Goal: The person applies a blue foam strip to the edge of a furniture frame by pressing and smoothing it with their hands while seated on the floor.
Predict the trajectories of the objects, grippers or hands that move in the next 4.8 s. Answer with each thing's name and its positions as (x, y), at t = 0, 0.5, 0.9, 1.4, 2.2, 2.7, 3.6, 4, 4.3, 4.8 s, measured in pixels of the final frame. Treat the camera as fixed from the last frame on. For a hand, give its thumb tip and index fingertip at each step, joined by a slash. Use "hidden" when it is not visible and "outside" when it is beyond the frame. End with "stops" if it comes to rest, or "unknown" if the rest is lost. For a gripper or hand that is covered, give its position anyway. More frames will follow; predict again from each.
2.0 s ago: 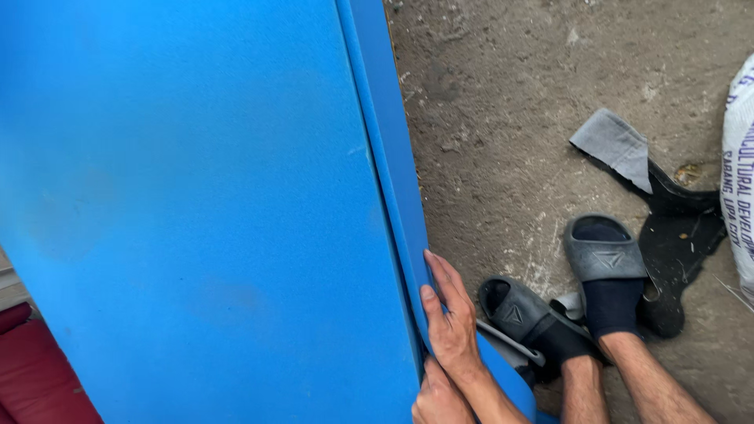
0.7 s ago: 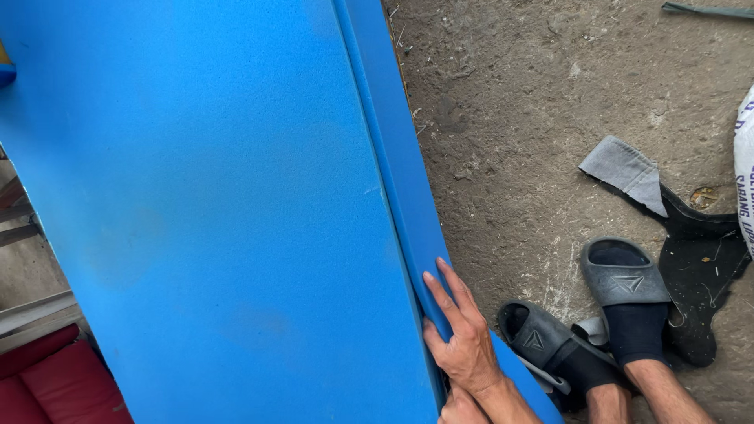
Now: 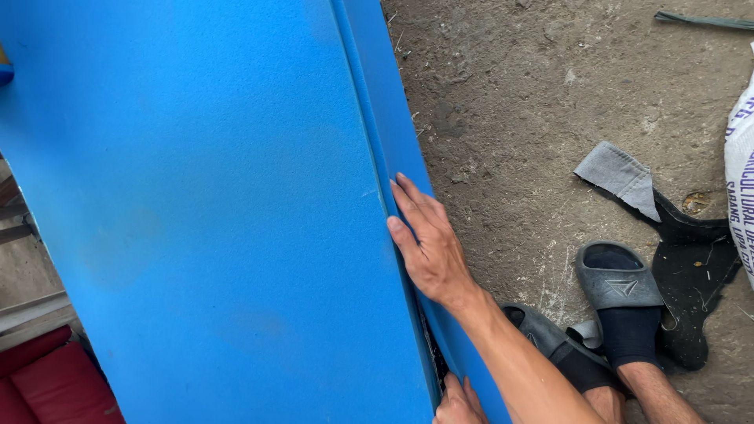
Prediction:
long blue foam strip: (403, 159) (401, 156) (410, 191) (406, 193) (406, 230) (425, 270) (414, 271) (418, 286) (429, 299) (446, 356)
left hand: (464, 382)/(446, 370) (473, 390)/(454, 375) (483, 389)/(464, 378) (481, 390)/(460, 377) (468, 391)/(448, 377) (474, 390)/(455, 365) (414, 315)/(395, 287) outside outside outside
right hand: (396, 224)/(398, 185) (394, 221)/(394, 177) (420, 276)/(403, 205) (436, 267)/(415, 207) (411, 305)/(415, 249) (443, 363)/(433, 291) (406, 372)/(431, 304) (415, 364)/(427, 305) (425, 374)/(430, 313) outside/(451, 371)

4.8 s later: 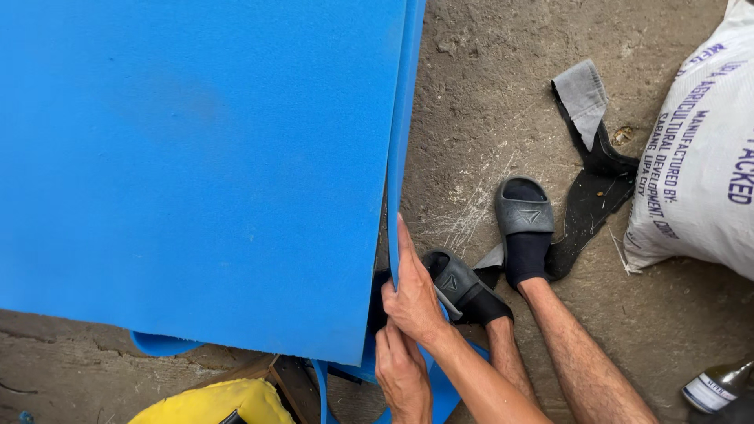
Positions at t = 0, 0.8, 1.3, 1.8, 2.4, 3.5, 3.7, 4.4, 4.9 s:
long blue foam strip: (395, 206) (386, 208) (388, 202) (434, 320) (442, 312) (420, 320) (416, 331) outside outside
left hand: (407, 327)/(396, 313) (398, 331)/(388, 320) (374, 335)/(365, 313) (412, 200)/(390, 154) (420, 174)/(445, 112) (388, 151)/(407, 74) (378, 247)/(388, 190) (384, 354)/(352, 352) (370, 347)/(355, 344)
right hand: (394, 278)/(405, 210) (392, 284)/(399, 216) (372, 287)/(400, 217) (348, 320)/(378, 256) (377, 338)/(391, 263) (362, 335)/(378, 257) (360, 345)/(369, 273) (382, 348)/(378, 303) (388, 310)/(379, 289)

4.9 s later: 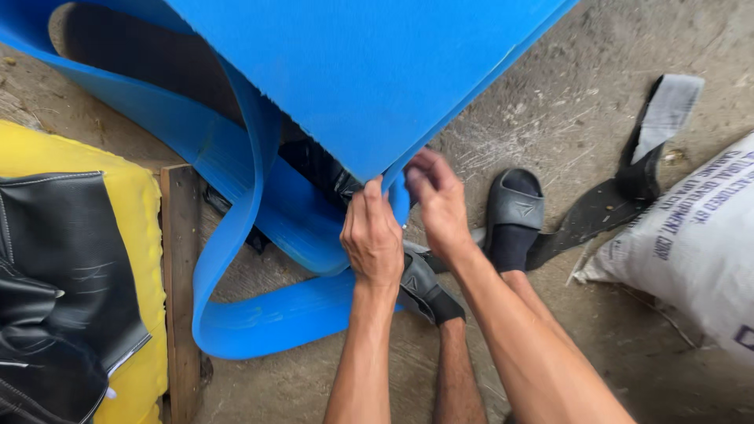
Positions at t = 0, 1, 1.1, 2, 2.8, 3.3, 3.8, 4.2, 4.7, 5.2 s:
long blue foam strip: (295, 320) (406, 205) (397, 202) (370, 198) (388, 226) (371, 223) (284, 283) (295, 278) (254, 208) (246, 208)
left hand: (384, 195)/(374, 178) (398, 240)/(397, 217) (389, 234)/(387, 212) (369, 210)/(365, 192) (350, 201)/(350, 181) (345, 201)/(342, 178) (330, 206)/(321, 185) (298, 249)/(283, 268) (271, 196)/(266, 195) (217, 159)/(232, 158)
right hand: (410, 175)/(409, 149) (421, 185)/(397, 192) (411, 180)/(389, 184) (392, 165)/(371, 166) (486, 140)/(494, 102) (512, 94)/(497, 85) (367, 217)/(360, 174) (362, 215)/(356, 170) (361, 209)/(368, 184) (264, 186)/(240, 149)

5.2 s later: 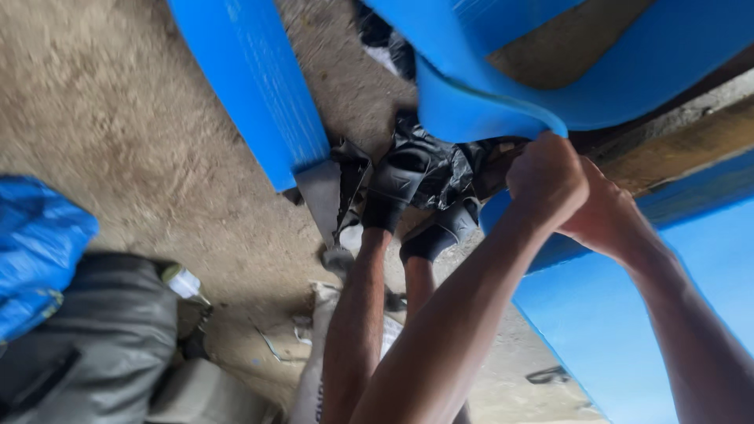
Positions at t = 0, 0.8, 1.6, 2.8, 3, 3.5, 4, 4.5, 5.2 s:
long blue foam strip: (483, 108) (402, 144) (468, 141) (521, 138) (505, 132) (581, 119) (594, 141) (610, 141) (593, 146)
left hand: (568, 157)/(553, 151) (477, 269)/(477, 269) (495, 269)/(494, 266) (559, 261)/(563, 235) (563, 263)/(571, 239) (562, 259)/(571, 236) (574, 250)/(584, 221) (577, 249)/(587, 223) (612, 246)/(614, 212)
right hand: (532, 214)/(558, 164) (452, 207)/(463, 155) (498, 192)/(508, 141) (583, 227)/(608, 190) (565, 205)/(586, 162) (651, 177)/(663, 153) (658, 181)/(672, 156) (678, 191)/(693, 150) (662, 197)/(683, 167)

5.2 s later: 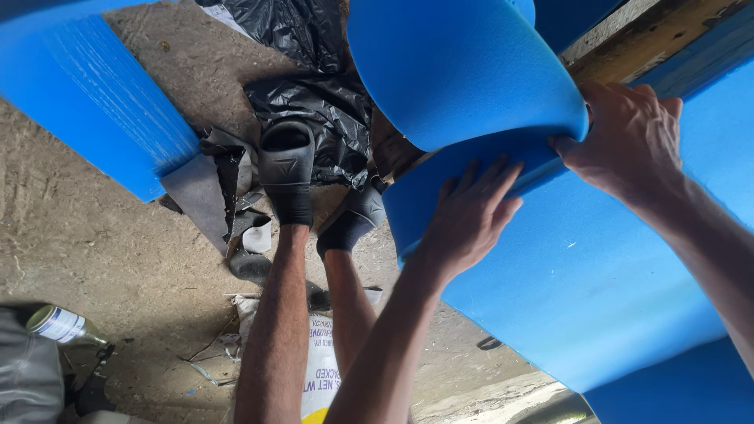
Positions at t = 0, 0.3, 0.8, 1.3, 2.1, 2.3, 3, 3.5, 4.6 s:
long blue foam strip: (483, 94) (428, 79) (536, 7) outside outside outside (640, 21) (654, 24) outside
left hand: (512, 203)/(512, 165) (520, 200)/(522, 166) outside outside outside outside (526, 121)/(496, 113) (531, 133)/(497, 127) (685, 93)/(640, 67)
right hand: (559, 143)/(575, 108) (513, 119)/(528, 83) (586, 117)/(594, 103) (601, 107)/(617, 99) (600, 85)/(625, 81) (614, 64)/(644, 59) (676, 40)/(727, 59) (685, 42)/(712, 46) (704, 30)/(739, 25)

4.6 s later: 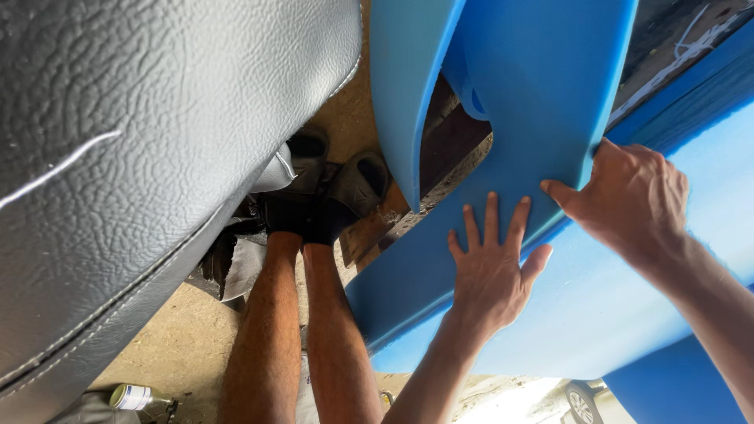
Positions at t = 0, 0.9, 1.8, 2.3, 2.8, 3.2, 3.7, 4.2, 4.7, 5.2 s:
long blue foam strip: (536, 141) (573, 77) outside outside outside outside outside outside outside outside
left hand: (538, 243)/(514, 202) (585, 227)/(562, 172) outside outside outside (649, 66)/(596, 30) (641, 93)/(598, 57) (622, 128)/(561, 110) (562, 220)/(540, 187) (550, 218)/(542, 210)
right hand: (550, 184)/(581, 174) (592, 5)/outside outside outside outside outside outside outside outside outside

